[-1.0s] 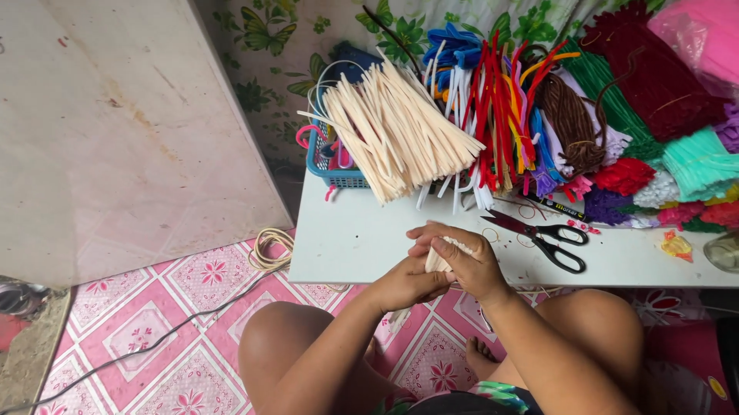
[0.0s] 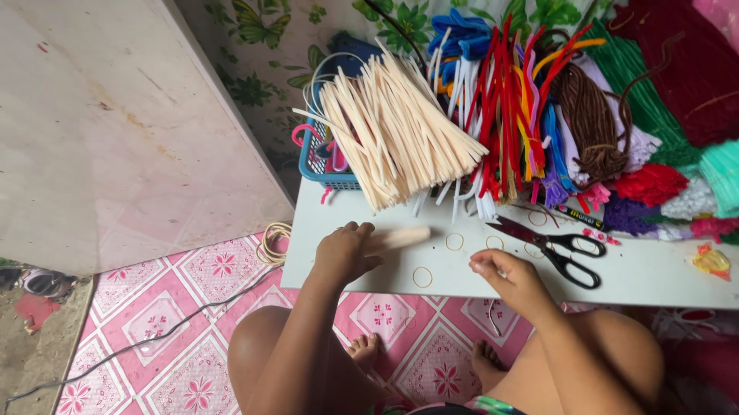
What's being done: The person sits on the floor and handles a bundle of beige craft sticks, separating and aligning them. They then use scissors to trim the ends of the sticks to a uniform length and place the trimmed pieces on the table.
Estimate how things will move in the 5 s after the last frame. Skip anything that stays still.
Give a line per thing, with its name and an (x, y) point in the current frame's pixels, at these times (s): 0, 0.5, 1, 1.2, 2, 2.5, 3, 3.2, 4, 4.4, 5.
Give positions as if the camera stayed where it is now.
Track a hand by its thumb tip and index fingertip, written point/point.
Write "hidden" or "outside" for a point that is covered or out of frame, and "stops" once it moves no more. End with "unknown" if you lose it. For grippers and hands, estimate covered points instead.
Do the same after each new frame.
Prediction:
bundle of short beige pipe cleaners: (390, 241) (383, 255) (376, 249) stops
long beige pipe cleaner: hidden hidden hidden (435, 120) (429, 187) (398, 118) (371, 147) (361, 154) (343, 153) (337, 187) (356, 221)
left hand: (375, 262)/(370, 232) (371, 268)/(365, 240) (351, 246)/(344, 231) (339, 228)/(332, 218) (338, 200)/(342, 194) (359, 210)/(356, 210) (396, 220)/(390, 222) (399, 226)/(394, 224) (397, 226)/(392, 223) (385, 236)/(387, 219) (318, 205)/(332, 198)
right hand: (476, 265)/(471, 258) (449, 243)/(442, 241) (457, 163)/(458, 157) (474, 164)/(475, 155) (525, 189)/(520, 179) (459, 184)/(461, 180) (407, 226)/(407, 227) (409, 233)/(406, 233) (401, 235)/(401, 243) (411, 243)/(413, 260) (414, 246)/(415, 258)

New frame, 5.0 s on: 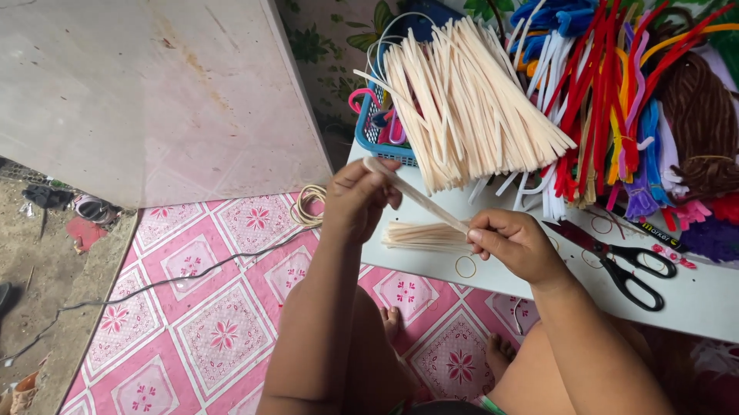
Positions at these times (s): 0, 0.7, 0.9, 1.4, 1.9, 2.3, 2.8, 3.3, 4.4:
long beige pipe cleaner: (416, 196) (403, 213) (418, 215) (442, 221) (449, 213) (457, 227) (480, 248) (483, 240) (482, 215)
short beige pipe cleaner: hidden hidden (473, 212) (450, 220) (456, 212) (462, 227) (482, 246) (489, 246) (489, 215)
left hand: (381, 174)/(394, 168) (393, 195)/(397, 191) (409, 198)/(412, 193) (437, 205)/(436, 200) (447, 200)/(445, 195) (452, 216)/(451, 201) (471, 259)/(464, 255) (472, 233)/(470, 235) (482, 196)/(479, 198)
right hand: (473, 231)/(470, 244) (480, 232)/(477, 234) (489, 230)/(484, 227) (469, 235)/(465, 232) (459, 225)/(453, 224) (478, 243)/(479, 254) (485, 262)/(495, 271) (492, 240)/(489, 242) (474, 230)/(472, 258)

